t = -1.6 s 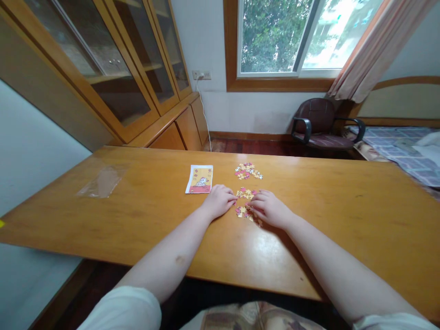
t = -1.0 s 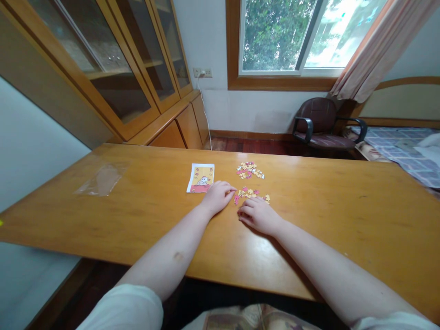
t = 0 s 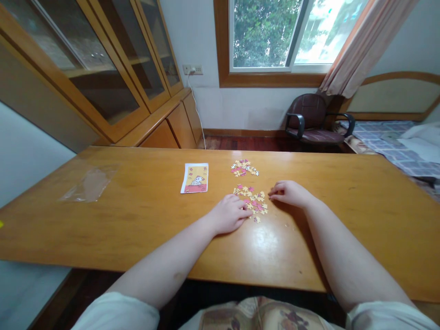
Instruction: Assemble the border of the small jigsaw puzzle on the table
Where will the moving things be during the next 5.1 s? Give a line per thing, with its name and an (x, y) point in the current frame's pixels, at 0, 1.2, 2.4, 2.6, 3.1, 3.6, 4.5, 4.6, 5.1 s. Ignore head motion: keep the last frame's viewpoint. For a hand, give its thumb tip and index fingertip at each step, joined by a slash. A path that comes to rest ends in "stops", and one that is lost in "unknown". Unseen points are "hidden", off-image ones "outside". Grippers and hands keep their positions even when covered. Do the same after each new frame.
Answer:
left hand: (247, 217)/(252, 216) (223, 212)/(224, 209) (231, 204)/(230, 205) (222, 210)/(222, 208) (225, 201)/(225, 202) (234, 224)/(234, 224) (225, 202)/(226, 199) (226, 201)/(225, 199) (231, 216)/(233, 214)
right hand: (271, 196)/(270, 197) (271, 200)/(271, 201) (262, 209)/(260, 208) (254, 213)/(249, 211) (232, 221)/(231, 221) (271, 181)/(272, 188) (271, 202)/(271, 199) (271, 203)/(271, 199) (269, 189)/(269, 190)

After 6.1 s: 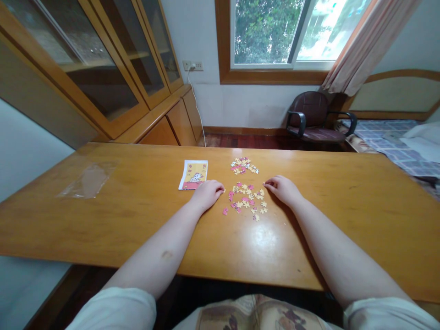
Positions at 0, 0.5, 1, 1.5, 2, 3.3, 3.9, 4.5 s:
pink patterned puzzle piece: hidden hidden hidden hidden hidden (249, 212) (250, 215) (259, 216)
left hand: (222, 191)/(223, 192) (229, 196)/(230, 193) (228, 193)/(228, 192) (231, 202)/(239, 204) (229, 204)/(233, 208) (230, 213)/(231, 212) (223, 215)/(225, 205) (227, 215)/(227, 210)
right hand: (266, 185)/(267, 186) (265, 184)/(266, 185) (265, 183)/(265, 185) (265, 184)/(264, 186) (245, 221)/(239, 214) (257, 207)/(254, 209) (248, 214)/(248, 212) (257, 218)/(259, 214)

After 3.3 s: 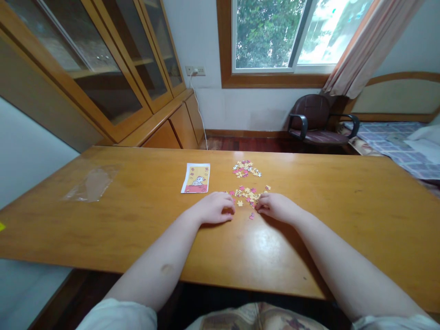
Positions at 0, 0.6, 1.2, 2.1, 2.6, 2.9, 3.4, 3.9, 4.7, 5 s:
pink patterned puzzle piece: (252, 216) (252, 219) (262, 221) stops
left hand: (232, 217)/(234, 216) (225, 219)/(227, 209) (230, 219)/(229, 214) (231, 218)/(229, 212) (231, 218)/(229, 214) (231, 218)/(229, 214) (229, 199)/(228, 198) (229, 203)/(233, 203) (225, 202)/(230, 201) (230, 204)/(232, 202)
right hand: (260, 210)/(257, 213) (251, 218)/(251, 216) (260, 222)/(262, 218) (265, 223)/(263, 221) (265, 222)/(262, 223) (266, 222)/(264, 221) (268, 188)/(269, 192) stops

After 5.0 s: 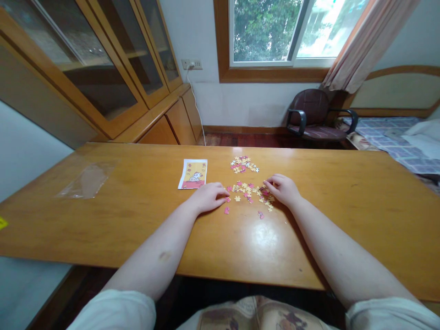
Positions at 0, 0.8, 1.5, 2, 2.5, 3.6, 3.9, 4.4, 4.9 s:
pink puzzle piece: hidden hidden hidden (243, 203) (252, 208) (253, 215) (254, 214) (254, 216) (254, 210)
left hand: (227, 199)/(229, 197) (226, 196)/(225, 195) (227, 199)/(226, 198) (237, 202)/(236, 202) (259, 237)/(255, 228) (259, 241)/(256, 223) (258, 240)/(255, 223) (257, 238)/(255, 225) (257, 236)/(256, 224)
right hand: (265, 183)/(267, 187) (265, 183)/(266, 187) (260, 220)/(260, 219) (247, 205)/(245, 205) (255, 209)/(256, 209) (256, 214)/(256, 215) (256, 211)/(255, 213) (256, 217)/(257, 217) (258, 209)/(256, 211)

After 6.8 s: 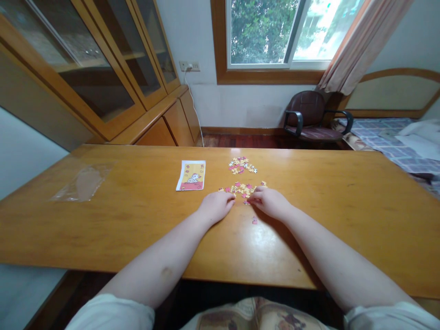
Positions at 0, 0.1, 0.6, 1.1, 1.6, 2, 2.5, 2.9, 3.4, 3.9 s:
left hand: (234, 201)/(235, 201) (234, 201)/(236, 201) (239, 208)/(242, 205) (229, 200)/(232, 201) (225, 211)/(220, 210) (226, 210)/(218, 210) (226, 210)/(218, 210) (226, 210)/(218, 209) (226, 210)/(219, 210) (232, 213)/(242, 208)

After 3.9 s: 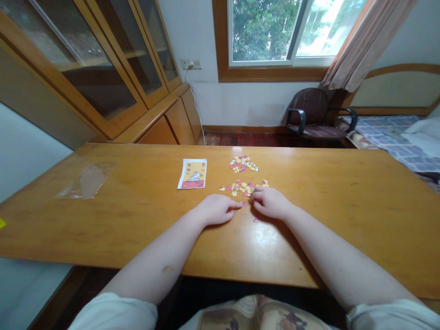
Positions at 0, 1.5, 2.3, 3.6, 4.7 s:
pink puzzle piece: hidden hidden (258, 200) (255, 201) (248, 201)
left hand: (233, 212)/(243, 207) (220, 195)/(217, 201) (226, 192)/(225, 196) (231, 202)/(231, 203) (232, 201)/(235, 194)
right hand: (256, 202)/(251, 205) (259, 193)/(256, 195) (275, 210)/(271, 208) (259, 200)/(258, 202) (253, 196)/(249, 194)

